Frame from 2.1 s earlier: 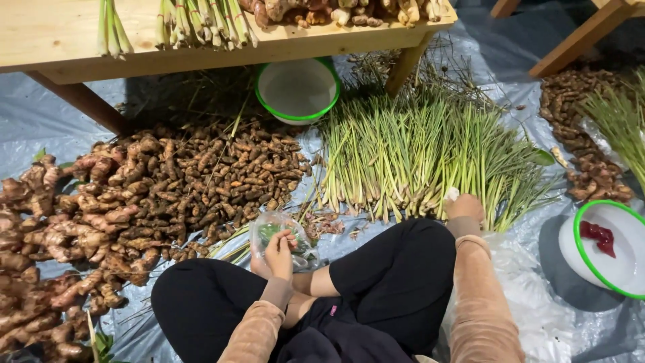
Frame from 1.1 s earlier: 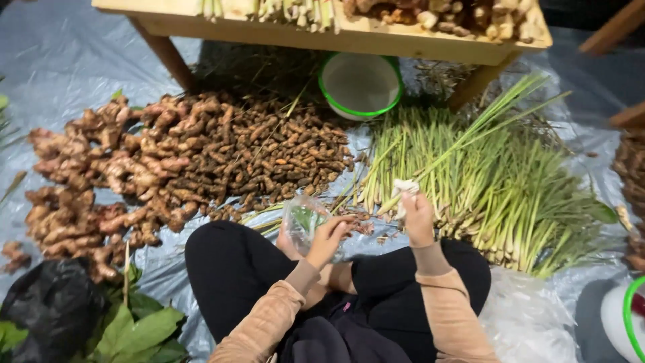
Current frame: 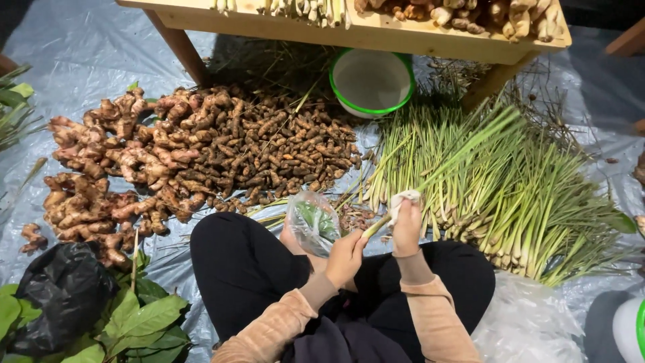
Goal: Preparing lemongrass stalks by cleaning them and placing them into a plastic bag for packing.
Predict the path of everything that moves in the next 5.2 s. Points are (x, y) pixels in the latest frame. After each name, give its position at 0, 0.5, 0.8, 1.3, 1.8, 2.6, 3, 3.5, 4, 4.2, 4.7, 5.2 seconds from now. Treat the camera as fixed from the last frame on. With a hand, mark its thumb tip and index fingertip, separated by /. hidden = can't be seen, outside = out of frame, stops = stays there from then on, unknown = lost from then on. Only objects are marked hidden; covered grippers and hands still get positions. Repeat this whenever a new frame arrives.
white cloth: (403, 201) (374, 210) (357, 217) (403, 207) (409, 206) (487, 209) (374, 215) (362, 218) (348, 231) (341, 232) (344, 227) (338, 222)
lemongrass stalk: (435, 177) (416, 161) (403, 146) (414, 198) (415, 203) (368, 208) (407, 175) (406, 160) (359, 145) (303, 152) (277, 164) (170, 125)
left hand: (365, 237)/(361, 250) (361, 233)/(357, 246) (348, 229)/(351, 241) (346, 263)/(350, 281) (353, 260)/(355, 269) (313, 244)/(314, 258) (361, 236)/(364, 250) (353, 235)/(357, 245) (331, 218)/(340, 211) (333, 223)/(340, 221) (331, 224)/(337, 211) (262, 172)/(258, 155)
right hand: (406, 200)/(398, 197) (370, 205)/(364, 211) (358, 218)/(352, 227) (411, 208)/(401, 206) (415, 204)/(407, 201) (519, 205)/(501, 201) (379, 209)/(376, 215) (358, 223)/(357, 227) (349, 235)/(346, 227) (346, 241)/(338, 227) (345, 243)/(337, 229) (338, 232)/(340, 230)

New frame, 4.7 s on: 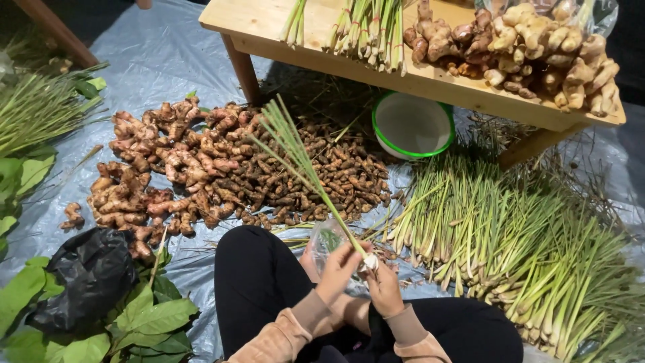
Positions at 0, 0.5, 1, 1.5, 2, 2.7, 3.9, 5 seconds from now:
white cloth: (371, 262) (366, 256) (364, 255) (363, 252) (365, 244) (564, 260) (602, 292) (403, 251)
lemongrass stalk: (319, 187) (232, 137) (270, 20) (287, 31) (287, 24) stops
lemongrass stalk: hidden hidden hidden hidden hidden hidden (637, 255) (448, 188)
left hand: (360, 256)/(368, 245) (304, 192)/(303, 176) (270, 47)/(267, 31) (283, 37)/(283, 33) (345, 128)/(351, 120) (360, 253)/(363, 250) (361, 257)/(365, 255) (391, 269)/(389, 276)
right hand: (370, 278)/(363, 262) (365, 265)/(366, 264) (364, 265)/(364, 259) (363, 259)/(364, 256) (368, 253)/(367, 253) (570, 267)/(563, 279) (598, 304)/(607, 313) (400, 254)/(389, 263)

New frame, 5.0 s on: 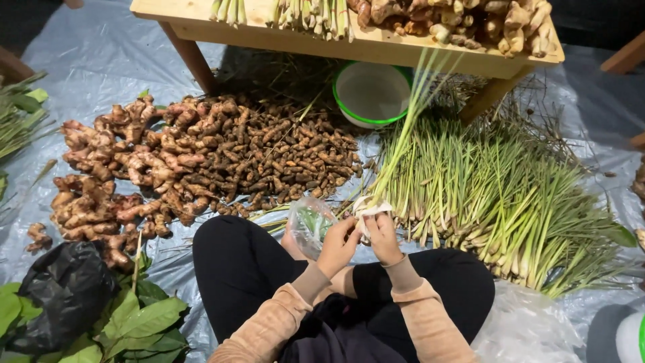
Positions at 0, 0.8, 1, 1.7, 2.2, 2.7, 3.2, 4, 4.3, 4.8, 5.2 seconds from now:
white cloth: (370, 210) (439, 185) (463, 187) (472, 206) (373, 214) (368, 214) (330, 245) (354, 237) (347, 237) (339, 234) (337, 233)
lemongrass stalk: (401, 141) (417, 209) (419, 216) (377, 166) (410, 162) (411, 145) (273, 160) (273, 179) (271, 157) (255, 109) (203, 1)
left hand: (360, 228)/(359, 235) (334, 268)/(334, 267) (322, 270)/(328, 269) (313, 247)/(319, 245) (353, 239)/(353, 238) (356, 234)/(353, 231) (311, 218)/(317, 226) (316, 222)/(327, 209) (326, 231)/(339, 225) (257, 188)/(259, 169) (205, 63)/(194, 42)
right hand: (367, 213)/(359, 223) (444, 187)/(436, 181) (472, 188)/(467, 179) (489, 198)/(487, 194) (371, 215)/(361, 222) (360, 219)/(354, 237) (331, 252)/(323, 238) (350, 243)/(345, 233) (342, 245)/(337, 235) (339, 242)/(332, 236) (337, 243)/(331, 235)

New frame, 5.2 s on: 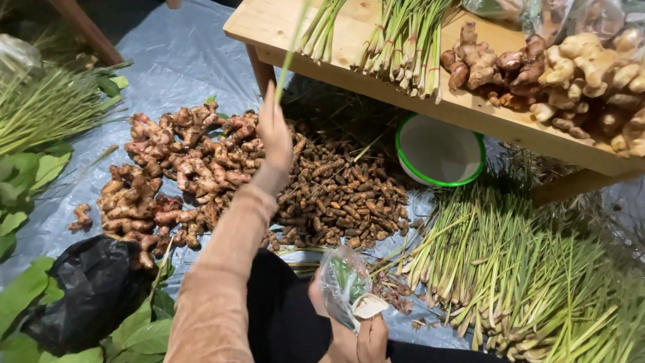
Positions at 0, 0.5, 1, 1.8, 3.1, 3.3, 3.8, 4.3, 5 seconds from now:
white cloth: (369, 307) (365, 303) (370, 297) (634, 342) (425, 299) (410, 301) (398, 300) (395, 296) (410, 316)
lemongrass stalk: (293, 42) (307, 29) (300, 34) (300, 34) (300, 34) (300, 34) hidden hidden hidden
lemongrass stalk: hidden hidden hidden hidden (556, 260) (548, 271) (488, 225) (475, 236) (402, 327)
left hand: (279, 106)/(273, 83) (296, 66)/(302, 40) (374, 201)/(366, 168) (341, 267)/(345, 255) (400, 311)/(402, 330) (390, 308)/(391, 330) (381, 303)/(389, 313) (372, 309)/(374, 329) (354, 355)/outside
right hand: (366, 318)/(362, 306) (362, 313)/(359, 303) (368, 304)/(363, 299) (625, 340)/(623, 349) (419, 308)/(411, 314) (392, 314)/(389, 315) (394, 301)/(388, 315) (394, 302)/(389, 312) (411, 322)/(402, 321)

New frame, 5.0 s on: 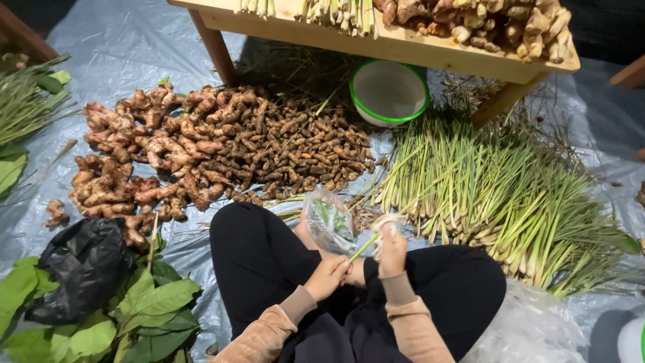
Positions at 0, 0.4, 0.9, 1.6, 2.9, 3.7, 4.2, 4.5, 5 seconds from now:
white cloth: (386, 224) (448, 233) (537, 286) (381, 239) (499, 176) (369, 201) (351, 213) (347, 228) (341, 227)
lemongrass stalk: (381, 234) (421, 250) (394, 267) (446, 162) (383, 225) (409, 152) (371, 125) (311, 136) (260, 148)
left hand: (346, 265)/(347, 274) (335, 290)/(335, 299) (290, 297)/(291, 300) (362, 252)/(367, 239) (317, 249)/(323, 246) (346, 238)/(352, 228) (338, 226)/(341, 226) (338, 216)/(346, 215) (315, 202)/(322, 202)
right hand: (388, 228)/(381, 231) (452, 232)/(450, 224) (566, 297)/(556, 281) (370, 254)/(371, 243) (501, 174)/(494, 168) (365, 215)/(362, 206) (351, 227)/(347, 217) (340, 242)/(339, 238) (347, 230)/(347, 239)

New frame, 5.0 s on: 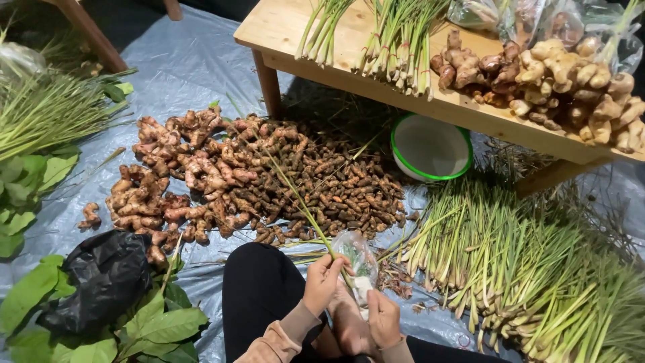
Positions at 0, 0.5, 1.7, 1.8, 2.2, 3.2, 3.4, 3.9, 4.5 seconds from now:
white cloth: (363, 290) (356, 293) (369, 304) (368, 302) (367, 301) (445, 278) (540, 283) outside outside
lemongrass stalk: (294, 192) (333, 183) (318, 36) stops
left hand: (342, 262)/(349, 263) (352, 280)/(362, 282) (331, 56)/(321, 34) (329, 47)/(315, 28) (303, 67)/(303, 61) (376, 305)/(381, 293) (384, 314)/(395, 306) (396, 335)/(408, 327) (387, 338)/(398, 331)
right hand: (370, 295)/(367, 304) (355, 298)/(349, 288) (372, 306)/(372, 304) (373, 304)/(372, 303) (372, 303)/(371, 302) (453, 284)/(449, 290) (543, 296)/(545, 289) outside outside

